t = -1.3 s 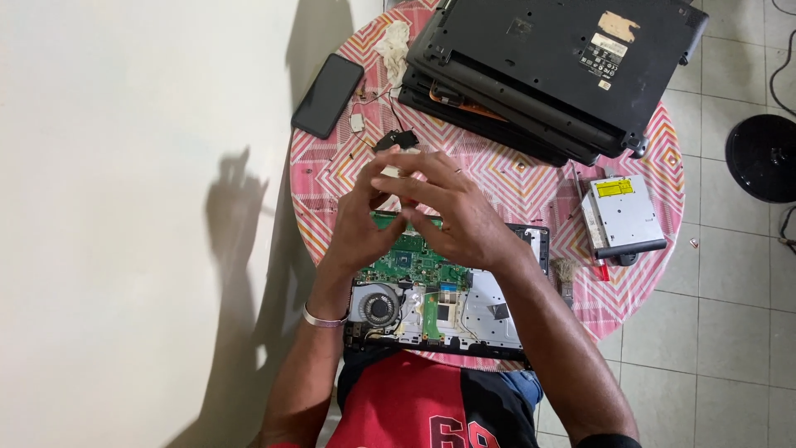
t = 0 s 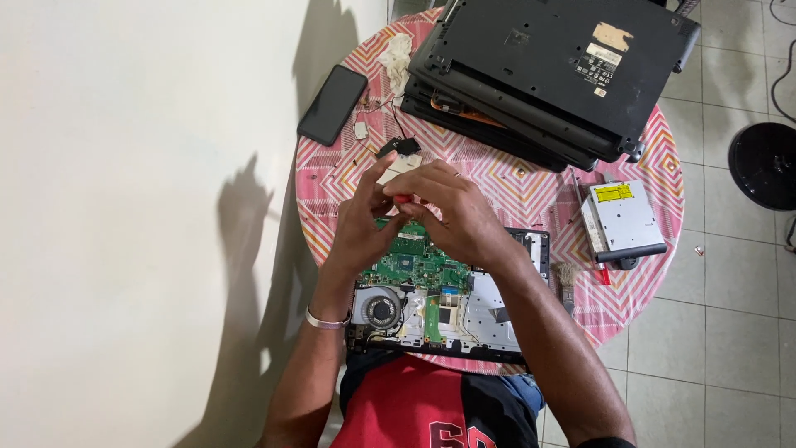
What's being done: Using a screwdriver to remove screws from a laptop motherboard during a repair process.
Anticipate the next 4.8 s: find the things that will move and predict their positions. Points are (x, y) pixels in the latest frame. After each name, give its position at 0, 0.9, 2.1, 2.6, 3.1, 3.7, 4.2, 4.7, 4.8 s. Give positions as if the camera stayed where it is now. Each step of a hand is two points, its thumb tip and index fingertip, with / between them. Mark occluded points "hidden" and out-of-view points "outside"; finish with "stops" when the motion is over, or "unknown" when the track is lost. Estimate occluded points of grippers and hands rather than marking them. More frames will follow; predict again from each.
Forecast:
right hand: (394, 202)/(393, 198) (398, 209)/(389, 196) (389, 197)/(400, 187) (390, 198)/(393, 192) (391, 208)/(395, 199) (381, 211)/(394, 198) (395, 213)/(396, 206) (379, 223)/(401, 191) (395, 212)/(392, 201)

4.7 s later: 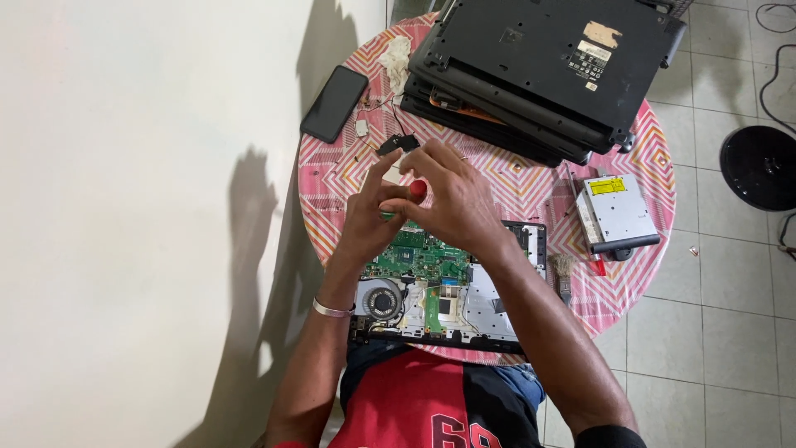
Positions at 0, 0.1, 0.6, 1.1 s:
red-handled screwdriver: (418, 189) (416, 188) (412, 186) (474, 218)
left hand: (411, 212)/(400, 151) (416, 212)/(398, 152) (398, 215)/(393, 154) (338, 231)/(344, 221)
right hand: (382, 207)/(403, 176) (398, 194)/(394, 184) (384, 190)/(406, 181) (524, 199)/(500, 211)

